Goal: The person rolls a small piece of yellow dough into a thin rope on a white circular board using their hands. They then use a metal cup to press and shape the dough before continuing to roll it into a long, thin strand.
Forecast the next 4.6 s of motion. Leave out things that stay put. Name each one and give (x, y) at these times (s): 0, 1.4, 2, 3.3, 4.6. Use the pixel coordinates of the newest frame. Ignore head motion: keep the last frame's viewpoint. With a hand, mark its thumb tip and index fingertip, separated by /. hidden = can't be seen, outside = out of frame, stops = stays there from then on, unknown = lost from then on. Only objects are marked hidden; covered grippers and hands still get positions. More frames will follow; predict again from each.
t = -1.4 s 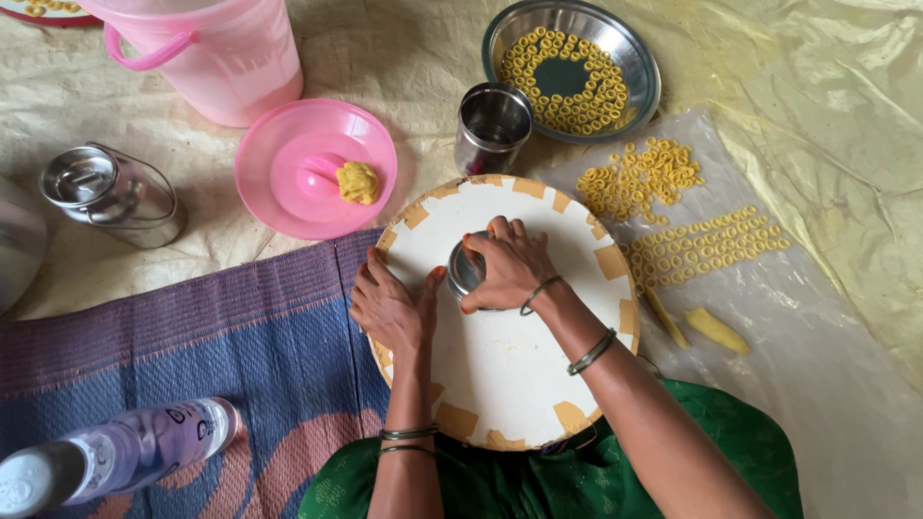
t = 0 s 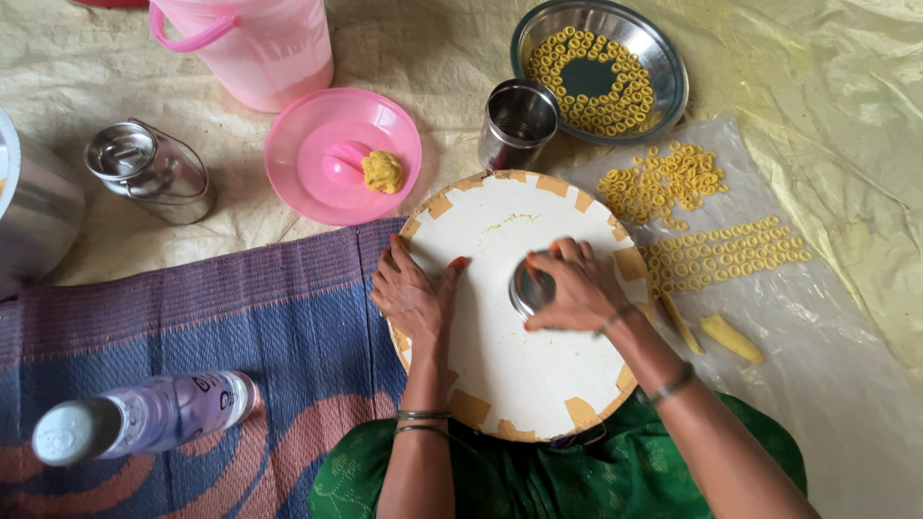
small shallow steel cup: (538, 285) (555, 354) (502, 348) (544, 383) (529, 380)
left hand: (465, 264)/(390, 238) (465, 264)/(390, 238) (452, 260)/(389, 236) (452, 255)/(396, 249) (420, 242)/(394, 241)
right hand: (534, 332)/(534, 265) (555, 409)/(542, 328) (510, 397)/(492, 331) (552, 446)/(526, 354) (542, 435)/(512, 352)

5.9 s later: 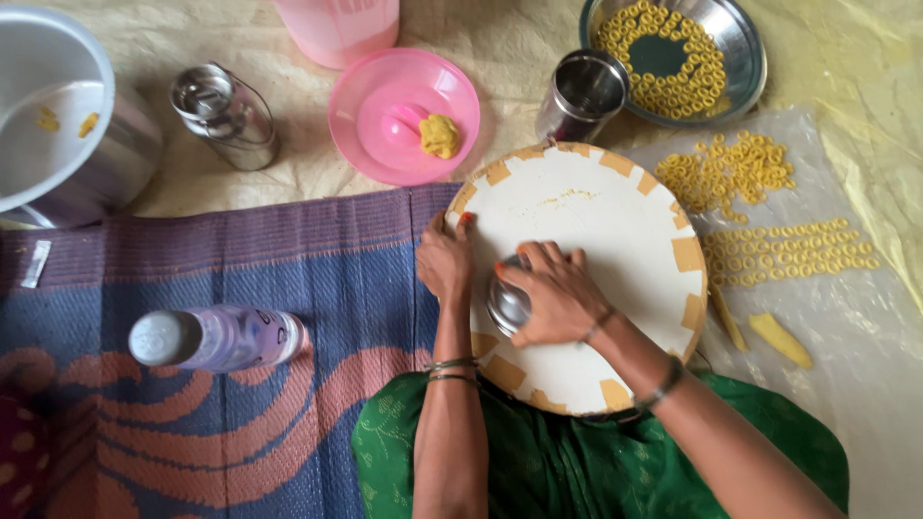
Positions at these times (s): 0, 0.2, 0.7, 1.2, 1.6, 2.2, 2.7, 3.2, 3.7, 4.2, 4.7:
small shallow steel cup: (513, 297) (508, 291) (583, 320) (564, 276) (603, 314) (620, 264) (585, 274) (612, 278) (621, 260) (397, 202) (379, 252)
left hand: (467, 219)/(441, 212) (466, 221)/(443, 213) (466, 220)/(441, 213) (467, 216)/(444, 213) (468, 218)/(445, 214) (531, 224)/(530, 215) (553, 233)/(554, 223) (560, 228)/(557, 227) (567, 210)/(559, 216) (398, 223)/(385, 221) (402, 251)/(365, 285)
right hand: (522, 344)/(505, 275) (514, 339)/(499, 270) (585, 377)/(567, 296) (563, 330)/(557, 254) (600, 371)/(591, 291) (683, 257)/(629, 234) (638, 272)/(588, 246) (649, 279)/(617, 259) (679, 256)/(632, 231) (613, 321)/(659, 284) (588, 327)/(649, 305)

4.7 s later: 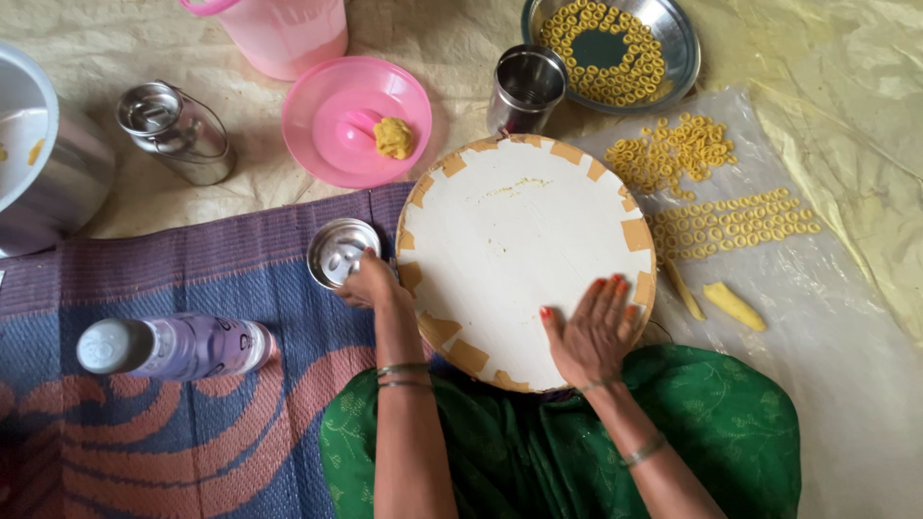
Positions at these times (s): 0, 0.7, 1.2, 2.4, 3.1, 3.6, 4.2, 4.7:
left hand: (369, 251)/(336, 288) (415, 215)/(402, 249) (418, 209)/(404, 237) (416, 206)/(404, 238) (419, 208)/(407, 241) stops
right hand: (547, 305)/(604, 279) (479, 203)/(536, 177) (519, 227)/(520, 204) (457, 281)/(451, 232) (502, 228)/(552, 195) (474, 192)/(521, 161) (451, 175)/(495, 146) (446, 151)/(481, 124)

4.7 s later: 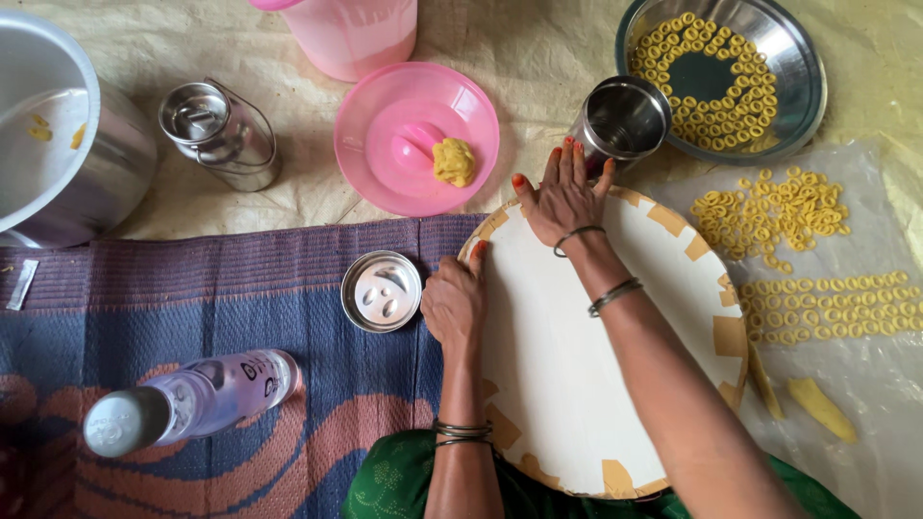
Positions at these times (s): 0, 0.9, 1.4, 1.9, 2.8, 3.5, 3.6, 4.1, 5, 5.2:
thin yellow dough roll: (764, 383) (764, 383) (764, 383) (764, 383) (764, 383) (764, 383) (764, 383) (755, 372) (743, 356) (738, 356)
left hand: (480, 245)/(463, 277) (480, 246)/(462, 276) (481, 243)/(461, 274) (482, 239)/(460, 269) (481, 241)/(461, 272) (480, 243)/(461, 275) (481, 242)/(462, 272) (481, 243)/(463, 272) (496, 231)/(495, 261) (477, 230)/(480, 265)
right hand: (518, 178)/(562, 146) (536, 221)/(544, 179) (561, 279)/(581, 232) (631, 323)/(696, 297) (513, 193)/(565, 154) (539, 267)/(555, 215) (533, 309)/(532, 254) (537, 216)/(554, 175) (756, 366)/(762, 358) (738, 365)/(755, 362)

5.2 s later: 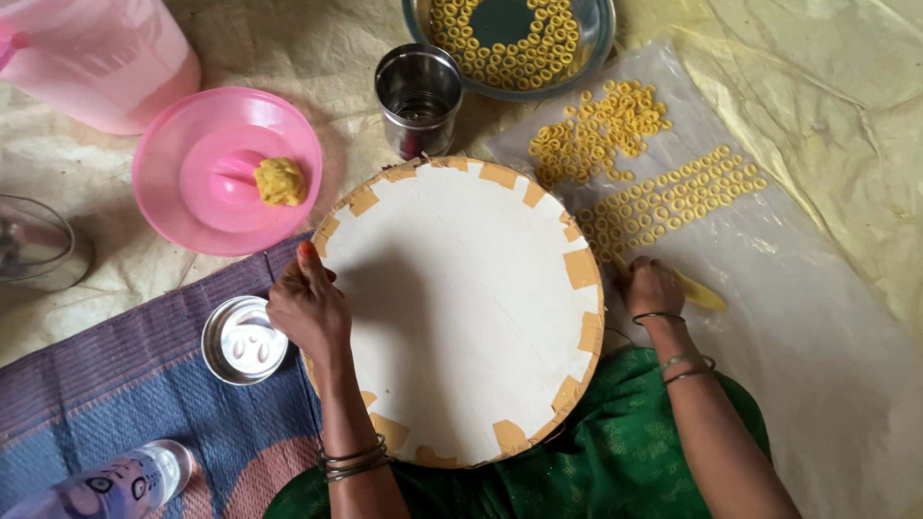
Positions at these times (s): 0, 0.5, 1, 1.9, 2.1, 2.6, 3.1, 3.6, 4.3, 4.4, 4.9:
thin yellow dough roll: (620, 270) (542, 285) (456, 278) (430, 282) (443, 309) (441, 301) (474, 335) (449, 274) (471, 296) (459, 276) (492, 337)
left hand: (308, 247)/(328, 280) (340, 266)/(291, 254) (349, 264)/(306, 264) (344, 262)/(308, 262) (342, 262)/(309, 262) (339, 261)/(306, 258) (346, 259)/(307, 259) (342, 261)/(303, 261) (338, 260)/(304, 256) stops
right hand: (622, 277)/(635, 269) (546, 299)/(540, 283) (400, 238)/(412, 187) (353, 235)/(358, 187) (383, 313)/(367, 265) (376, 284)/(363, 235) (460, 331)/(449, 280) (409, 227)/(400, 183) (453, 271)/(447, 221) (431, 229)/(432, 177) (496, 345)/(488, 292)

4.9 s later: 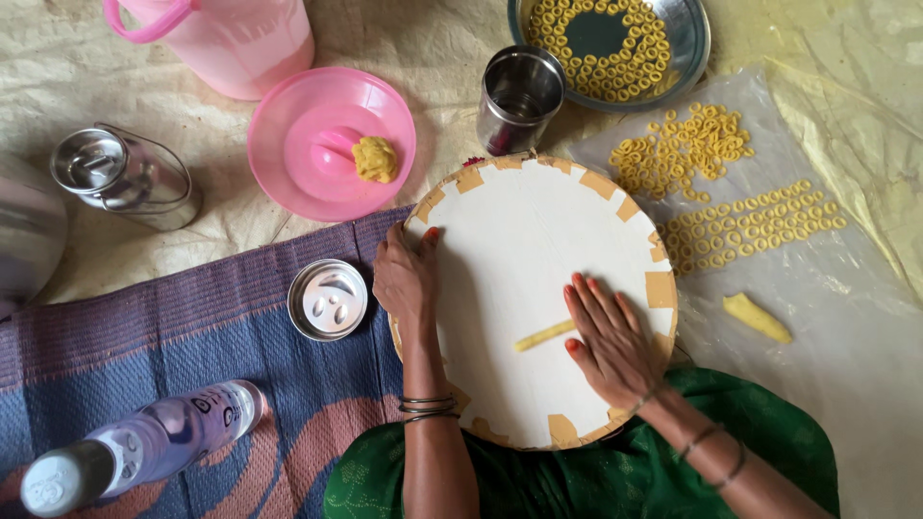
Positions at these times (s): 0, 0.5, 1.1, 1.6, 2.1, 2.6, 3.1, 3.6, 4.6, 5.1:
thin yellow dough roll: (571, 326) (555, 254) (565, 296) (554, 249) (560, 321) (538, 255) (547, 303) (537, 258) (535, 263) (557, 321)
left hand: (432, 232)/(400, 224) (433, 234)/(399, 228) (431, 235)/(410, 213) (430, 236)/(429, 226) (426, 223)/(435, 214) (420, 223)/(431, 211) (425, 217)/(435, 210) (425, 220)/(440, 216) (421, 224)/(429, 215) (422, 225)/(429, 216)
right hand: (572, 335)/(569, 284) (538, 197)/(548, 158) (519, 310)/(518, 261) (471, 214)/(482, 168) (496, 376)/(504, 320) (454, 238)/(459, 188) (473, 346)/(477, 292) (496, 230)/(504, 183) (499, 241)/(502, 192) (550, 348)/(543, 290)

